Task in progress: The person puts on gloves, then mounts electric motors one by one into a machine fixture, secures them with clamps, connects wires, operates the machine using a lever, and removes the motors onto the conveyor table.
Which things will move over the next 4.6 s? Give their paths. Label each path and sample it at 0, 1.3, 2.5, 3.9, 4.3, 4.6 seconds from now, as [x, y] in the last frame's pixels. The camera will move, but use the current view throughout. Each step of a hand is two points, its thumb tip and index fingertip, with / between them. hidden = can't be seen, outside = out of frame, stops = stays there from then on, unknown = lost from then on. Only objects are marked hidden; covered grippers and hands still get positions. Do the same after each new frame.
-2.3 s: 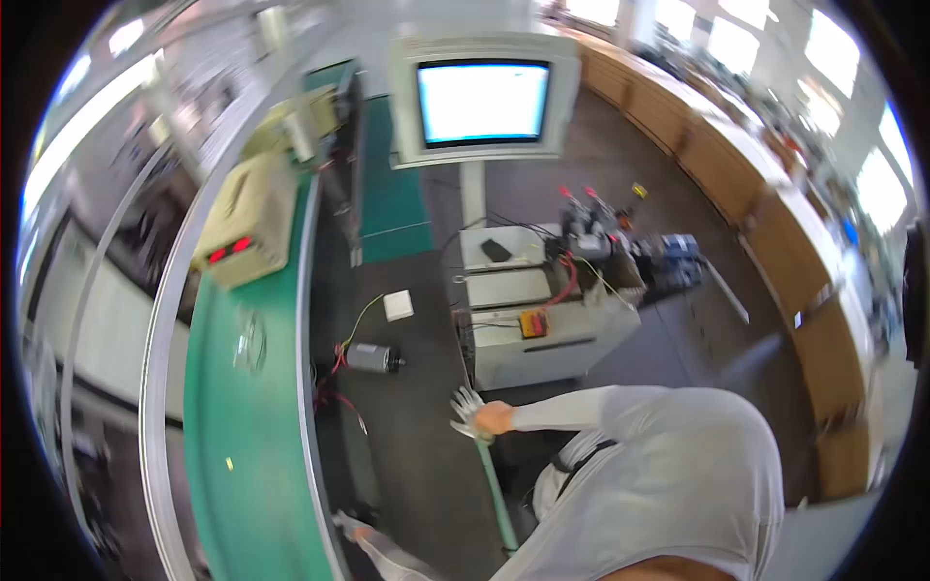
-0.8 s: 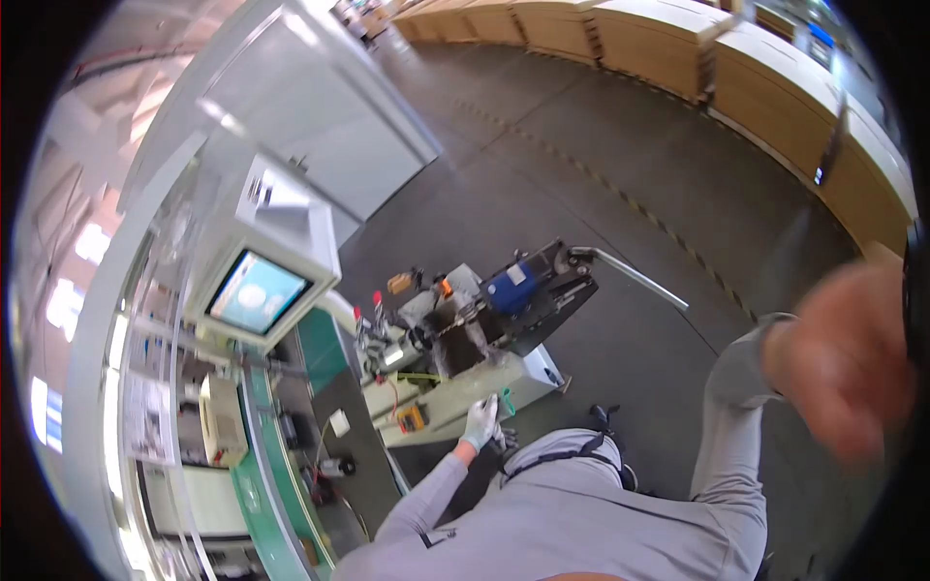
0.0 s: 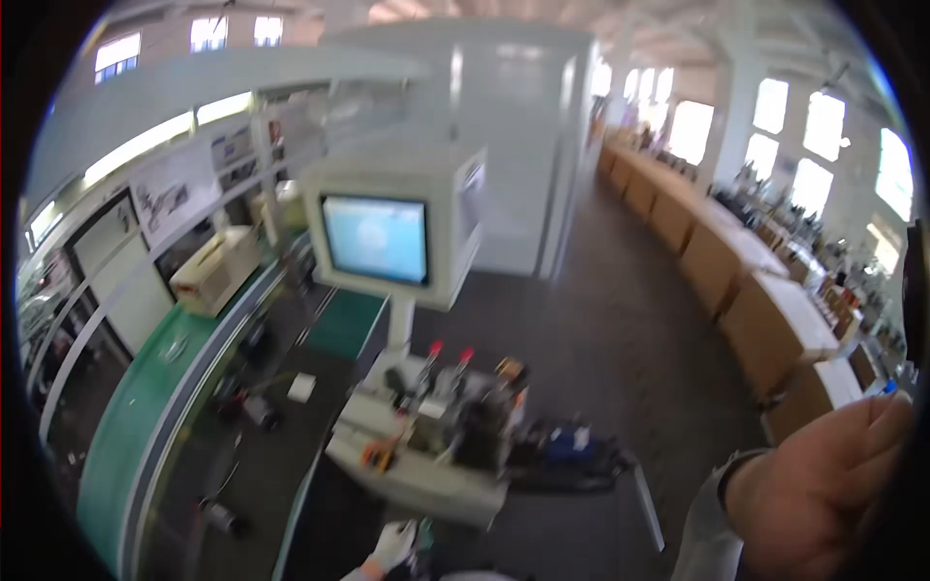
left hand: [413, 523]/[417, 533] [320, 395]/[322, 387] [331, 444]/[327, 442] [369, 507]/[367, 504] [389, 378]/[391, 373] [399, 391]/[401, 385]
right hand: [839, 461]/[865, 437] [310, 438]/[315, 451] [356, 454]/[349, 459] [436, 458]/[436, 444] [533, 496]/[523, 493] [587, 502]/[582, 504]

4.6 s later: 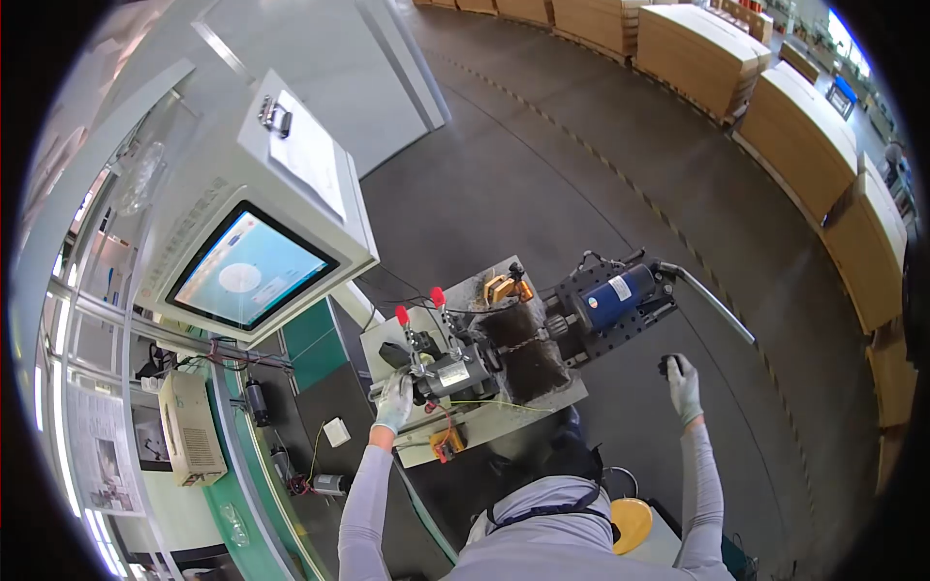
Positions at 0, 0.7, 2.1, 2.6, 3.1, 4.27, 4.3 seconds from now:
grey cylindrical electric motor with wires: [330, 485] [330, 485] [330, 485] [330, 485] [330, 485] [348, 488] [341, 488]
long silver machine lever: [716, 302] [707, 300] [691, 320] [717, 307] stops
blue sliding drill unit: [615, 298] [595, 311] [595, 306] [615, 296] stops
left hand: [408, 382]/[404, 371] [391, 380]/[390, 373] [400, 373]/[404, 370] [405, 389]/[400, 380] [350, 439]/[333, 432] [334, 487]/[328, 495] [335, 487]/[328, 495]
right hand: [670, 357]/[665, 359] [728, 327]/[736, 323] [699, 362]/[707, 370] [692, 329]/[708, 312] [595, 512]/[596, 512] [327, 535]/[325, 522] [300, 543]/[300, 531]

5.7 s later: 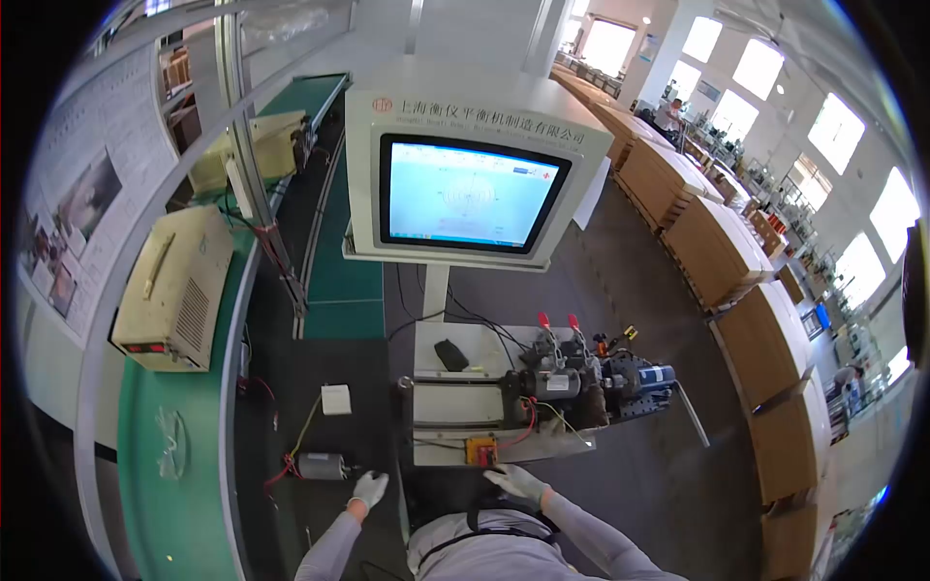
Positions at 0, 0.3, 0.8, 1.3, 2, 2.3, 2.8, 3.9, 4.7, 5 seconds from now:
left hand: [384, 473]/[377, 474] [379, 429]/[368, 423] [352, 414]/[335, 394] [424, 422]/[417, 412] [505, 383]/[500, 366] [500, 377]/[495, 367] [497, 369]/[491, 366] [490, 372]/[482, 365] [506, 364]/[493, 354] [472, 380]/[467, 373]
right hand: [485, 474]/[489, 468] [483, 456]/[485, 452] [481, 458]/[487, 458] [484, 462]/[486, 464] [525, 463]/[523, 464] [582, 489]/[581, 494] [627, 475]/[625, 480] [677, 451]/[681, 455] [633, 452]/[647, 451] outside

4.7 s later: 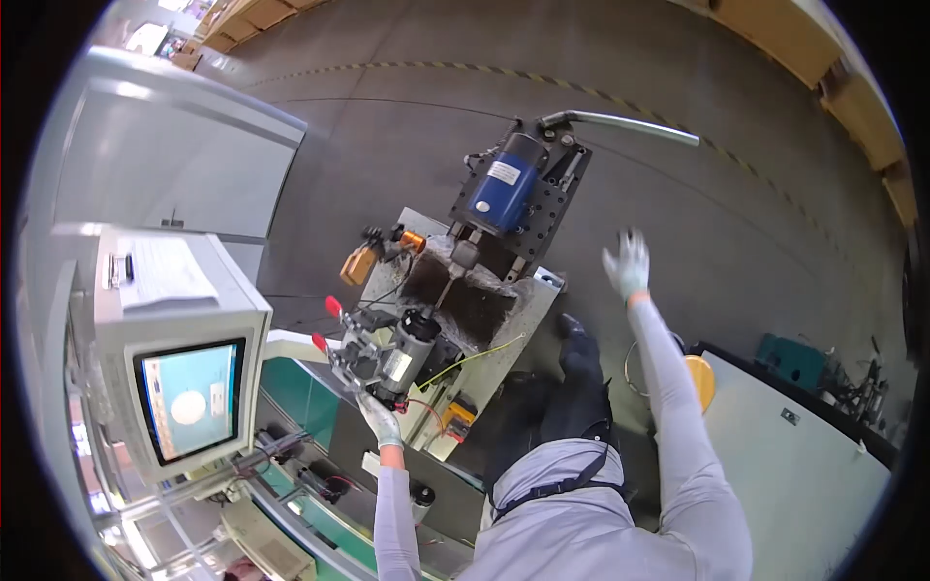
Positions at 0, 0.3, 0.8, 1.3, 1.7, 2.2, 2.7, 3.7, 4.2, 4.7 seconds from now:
grey cylindrical electric motor with wires: [418, 503] [418, 503] [418, 503] [418, 503] [418, 503] [422, 499] [421, 497] [415, 480] [427, 507] [444, 509]
left hand: [360, 387]/[355, 378] [360, 430]/[355, 422] [389, 462]/[379, 463] [507, 536]/[496, 541] [509, 540]/[502, 547] [393, 506]/[378, 505] [411, 512]/[402, 508] [387, 487]/[389, 489] [409, 517]/[394, 519] [380, 458]/[369, 455]
right hand: [605, 251]/[623, 229] [651, 433]/[658, 432] [613, 395]/[618, 384] [570, 359]/[581, 360] [529, 377]/[538, 368] [600, 421]/[609, 407] [641, 421]/[641, 422] [613, 432]/[622, 423] [476, 441]/[489, 423] [457, 439]/[471, 423]

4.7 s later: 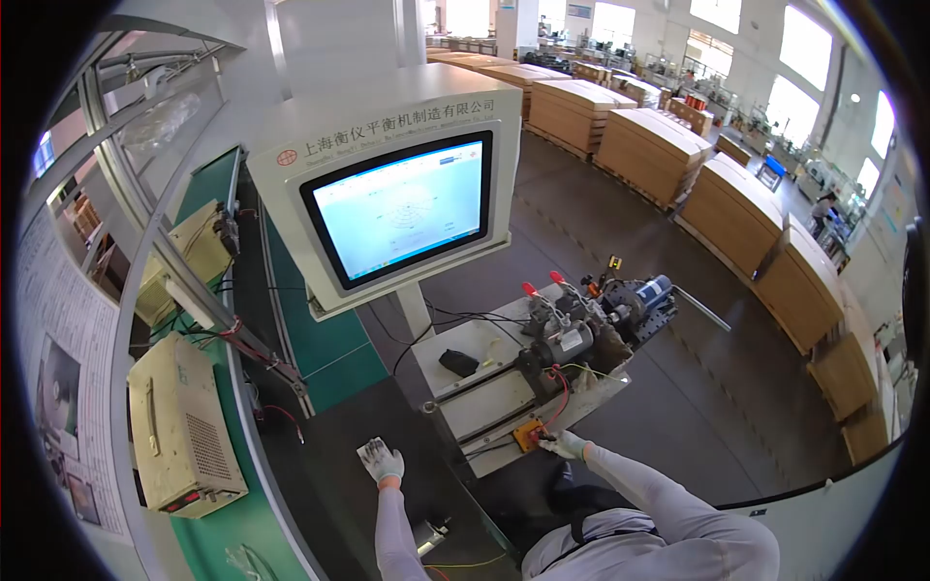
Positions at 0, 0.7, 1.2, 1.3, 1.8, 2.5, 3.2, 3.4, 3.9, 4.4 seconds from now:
grey cylindrical electric motor with wires: [568, 343] [568, 343] [568, 343] [568, 343] [568, 343] [574, 332] [571, 336] [573, 332] [575, 344] [330, 451]
red-handled toggle clamp: [529, 289] [529, 289] [524, 283] [510, 296] [538, 276] stops
red-handled toggle clamp: [557, 277] [557, 277] [535, 255] [549, 236] [565, 264] stops
left hand: [400, 450]/[383, 442] [524, 431]/[517, 420] [535, 276]/[522, 284] [517, 279]/[506, 290] [537, 257]/[523, 268] [533, 346]/[520, 345] [577, 355]/[563, 328] [578, 352]/[566, 333] [578, 369]/[560, 352] [350, 461]/[323, 458]
right hand: [536, 445]/[543, 442] [560, 446]/[555, 439] [535, 278]/[528, 275] [546, 255]/[542, 252] [663, 296]/[660, 299] [604, 319]/[605, 318] [605, 322]/[605, 319] [604, 319]/[605, 317] [628, 322]/[628, 322] [674, 449]/[671, 447]

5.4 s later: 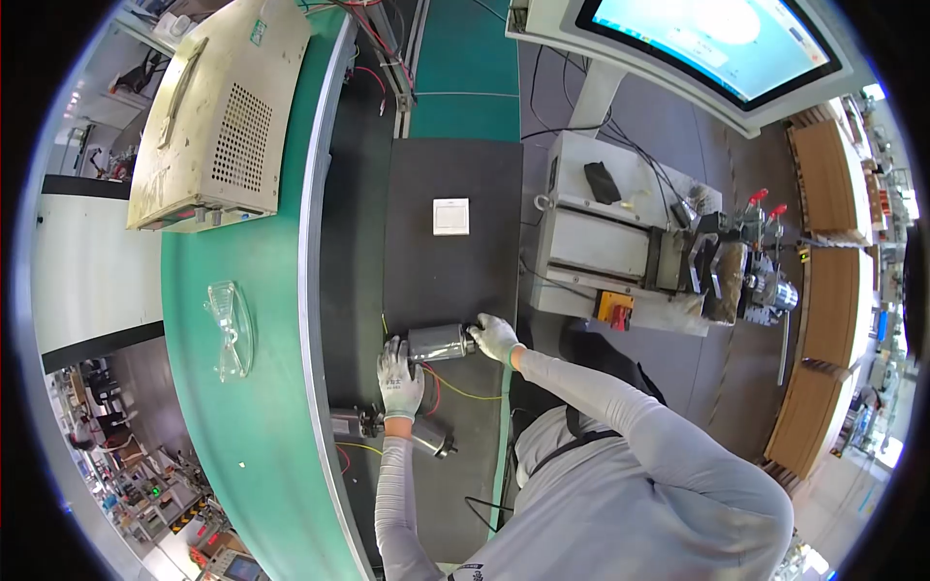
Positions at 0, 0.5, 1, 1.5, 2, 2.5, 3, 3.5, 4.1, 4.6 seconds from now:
grey cylindrical electric motor with wires: [437, 343] [437, 343] [435, 344] [436, 344] [433, 327] [489, 306] [661, 282] [694, 259] stops
red-handled toggle clamp: [759, 196] [759, 196] [759, 196] [759, 196] [759, 196] [759, 196] [759, 196] [759, 196] [759, 196] [719, 176]
red-handled toggle clamp: [777, 211] [777, 211] [777, 211] [777, 211] [777, 211] [777, 211] [777, 211] [777, 211] [735, 187] [747, 203]
right hand: [469, 328]/[478, 327] [472, 336]/[481, 333] [473, 336]/[479, 333] [475, 331]/[494, 327] [465, 320]/[478, 310] [554, 294]/[551, 288] [731, 293]/[719, 291] [756, 271]/[752, 271] [728, 175]/[722, 177] [706, 165]/[703, 166]

